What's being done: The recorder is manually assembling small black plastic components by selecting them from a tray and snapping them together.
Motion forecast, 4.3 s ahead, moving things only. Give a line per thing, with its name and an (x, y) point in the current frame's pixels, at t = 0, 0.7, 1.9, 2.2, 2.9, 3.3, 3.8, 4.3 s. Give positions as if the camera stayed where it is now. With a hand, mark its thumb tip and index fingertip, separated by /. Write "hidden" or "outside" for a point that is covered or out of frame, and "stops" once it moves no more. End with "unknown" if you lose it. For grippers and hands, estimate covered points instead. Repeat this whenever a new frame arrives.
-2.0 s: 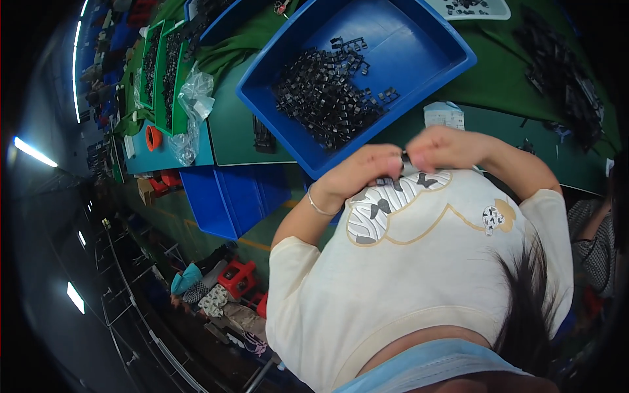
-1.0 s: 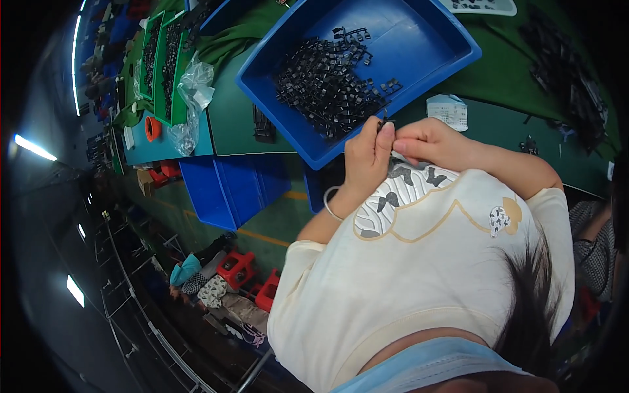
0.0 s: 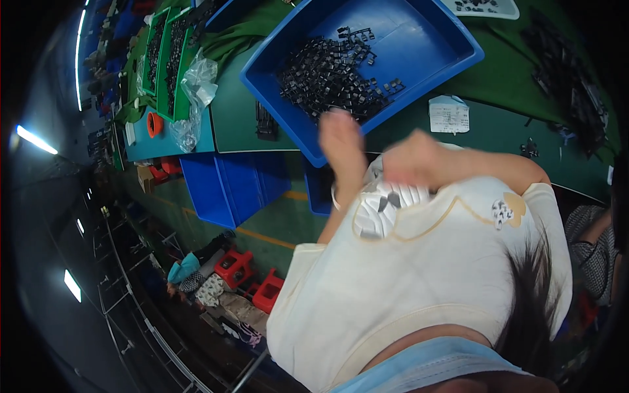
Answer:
bunch of black plastic frames: (363, 142) (396, 151) (370, 105) (367, 136) (361, 121) (318, 115) (376, 114) (299, 117)
left hand: (345, 117)/(353, 132) (385, 141)/(379, 170) (363, 92)/(379, 86) (353, 113)/(356, 111) (344, 107)/(358, 108) (306, 106)/(316, 105) (366, 95)/(386, 89) (295, 102)/(297, 104)
right hand: (387, 177)/(396, 177) (400, 130)/(416, 142) (385, 109)/(386, 119) (380, 155)/(383, 153) (385, 116)/(384, 127) (385, 165)/(394, 165) (378, 107)/(373, 100) (415, 139)/(417, 147)

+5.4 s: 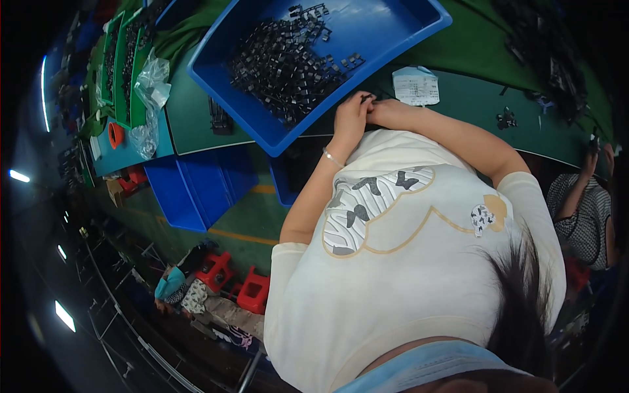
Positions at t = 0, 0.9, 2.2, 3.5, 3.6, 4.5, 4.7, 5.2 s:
bunch of black plastic frames: (368, 99) (366, 89) hidden hidden hidden (275, 56) (290, 32) (291, 2)
left hand: (367, 102)/(370, 100) (379, 97)/(375, 93) (327, 89)/(320, 91) (278, 5)/(285, 16) outside/(312, 6) (251, 38)/(264, 37) (277, 10)/(291, 15) (301, 3)/(293, 1)
right hand: (377, 123)/(374, 121) (378, 96)/(382, 101) (416, 125)/(408, 132) (366, 85)/(356, 85) (383, 55)/(368, 51) outside outside (455, 25)/(444, 26)

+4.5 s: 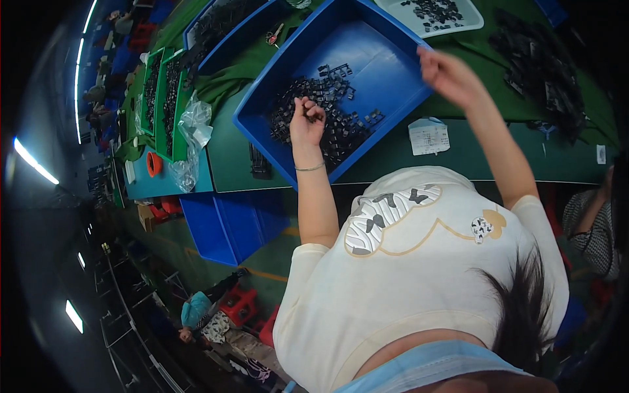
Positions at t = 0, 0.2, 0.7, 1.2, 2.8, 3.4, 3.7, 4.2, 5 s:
bunch of black plastic frames: (312, 116) (323, 94) (322, 64) (379, 132) (307, 94) (294, 97) (305, 103) (334, 121) (399, 169)
black plastic frame with caps: (339, 72) (339, 72) (339, 72) (339, 72) (339, 72) (339, 72) (319, 52) (324, 57) (407, 168)
left hand: (290, 98)/(301, 99) (312, 73)/(324, 78) (331, 65)/(324, 63) (390, 134)/(387, 139) (311, 81)/(319, 92) (286, 80)/(295, 85) (321, 58)/(321, 60) (319, 69)/(312, 70) (412, 177)/(405, 188)
right hand: (432, 54)/(418, 50) (452, 15)/(433, 18) (459, 81)/(450, 83) (394, 131)/(400, 139) (362, 116)/(364, 128) (379, 106)/(382, 113) (422, 13)/(421, 5) (430, 62)/(426, 56) (422, 184)/(432, 188)

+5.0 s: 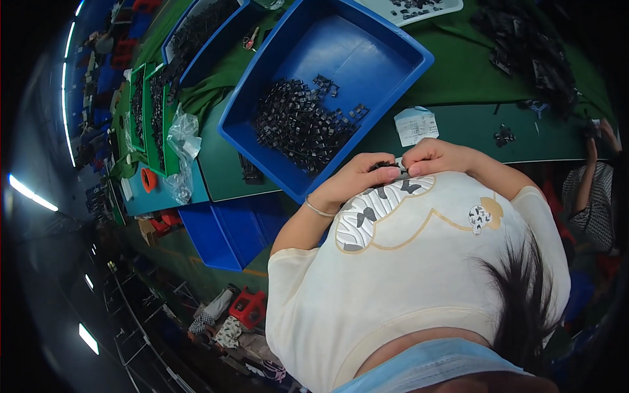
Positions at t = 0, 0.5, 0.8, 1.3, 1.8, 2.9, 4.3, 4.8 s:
bunch of black plastic frames: (385, 165) (311, 122) (344, 117) (302, 103) (335, 112) (282, 70) hidden hidden
left hand: (398, 172)/(393, 183) (315, 112)/(323, 119) (353, 110)/(355, 117) (301, 88)/(310, 97) (329, 83)/(337, 92) (289, 61)/(293, 65) (288, 136)/(300, 137) (339, 120)/(334, 123)
right hand: (410, 178)/(421, 180) (406, 149)/(406, 159) (365, 120)/(369, 124) (359, 121)/(361, 135) (347, 117)/(354, 116) (367, 113)/(365, 126) (415, 152)/(421, 165) (369, 162)/(376, 162)

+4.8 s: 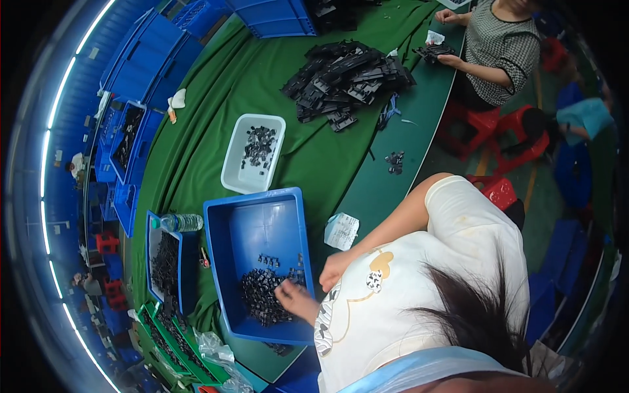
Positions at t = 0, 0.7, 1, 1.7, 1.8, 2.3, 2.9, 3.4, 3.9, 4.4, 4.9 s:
bunch of black plastic frames: hidden (303, 282) (298, 282) (289, 282) (285, 281) (270, 283) hidden hidden (302, 269) (291, 283) (292, 310)
black plastic frame with caps: (268, 260) (268, 260) (268, 260) (268, 260) (268, 260) (268, 260) (268, 260) (265, 256) (302, 264) hidden hidden
left hand: (286, 282)/(287, 285) (304, 273)/(301, 275) (277, 302)/(275, 305) (283, 274)/(282, 276) (278, 273)/(278, 276) (262, 274)/(264, 274) (234, 306)/(244, 303) (269, 252)/(265, 260) (310, 264)/(311, 265) (292, 274)/(301, 279) (262, 306)/(273, 309)
right hand: (322, 291)/(331, 284) (303, 276)/(315, 281) (327, 297)/(333, 298) (303, 292)/(311, 291) (303, 291)/(307, 287) (295, 288)/(304, 291) (314, 275)/(315, 275) (244, 161)/(237, 153) (312, 260)/(319, 260) (318, 262)/(324, 267) (323, 271)/(333, 274)

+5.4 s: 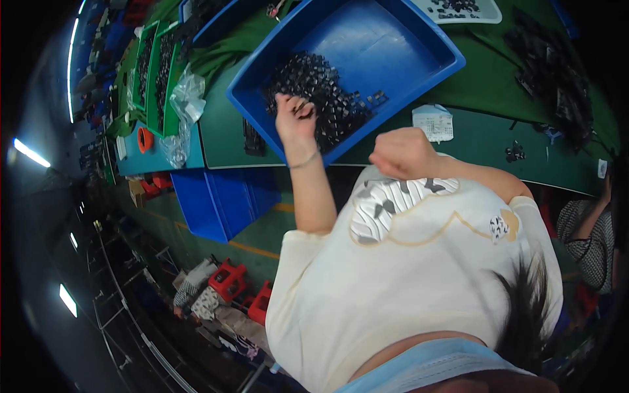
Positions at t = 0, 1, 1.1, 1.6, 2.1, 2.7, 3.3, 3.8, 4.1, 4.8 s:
small black plastic frame with caps: (377, 98) (377, 98) (377, 98) (377, 98) (372, 88) (400, 156) (380, 134) (313, 100) (365, 96) (362, 103)
left hand: (282, 88)/(290, 96) outside outside (370, 113)/(368, 91) (358, 88)/(366, 87) (403, 151)/(392, 151) (370, 114)/(375, 130) (301, 79)/(315, 87) (353, 77)/(353, 96) (347, 74)/(353, 89)
right hand: (373, 152)/(384, 155) outside outside (460, 52)/(457, 50) (406, 83)/(402, 66) (405, 145)/(409, 146) (401, 136)/(398, 143) (379, 144)/(386, 144) (373, 90)/(374, 100) (363, 110)/(367, 120)

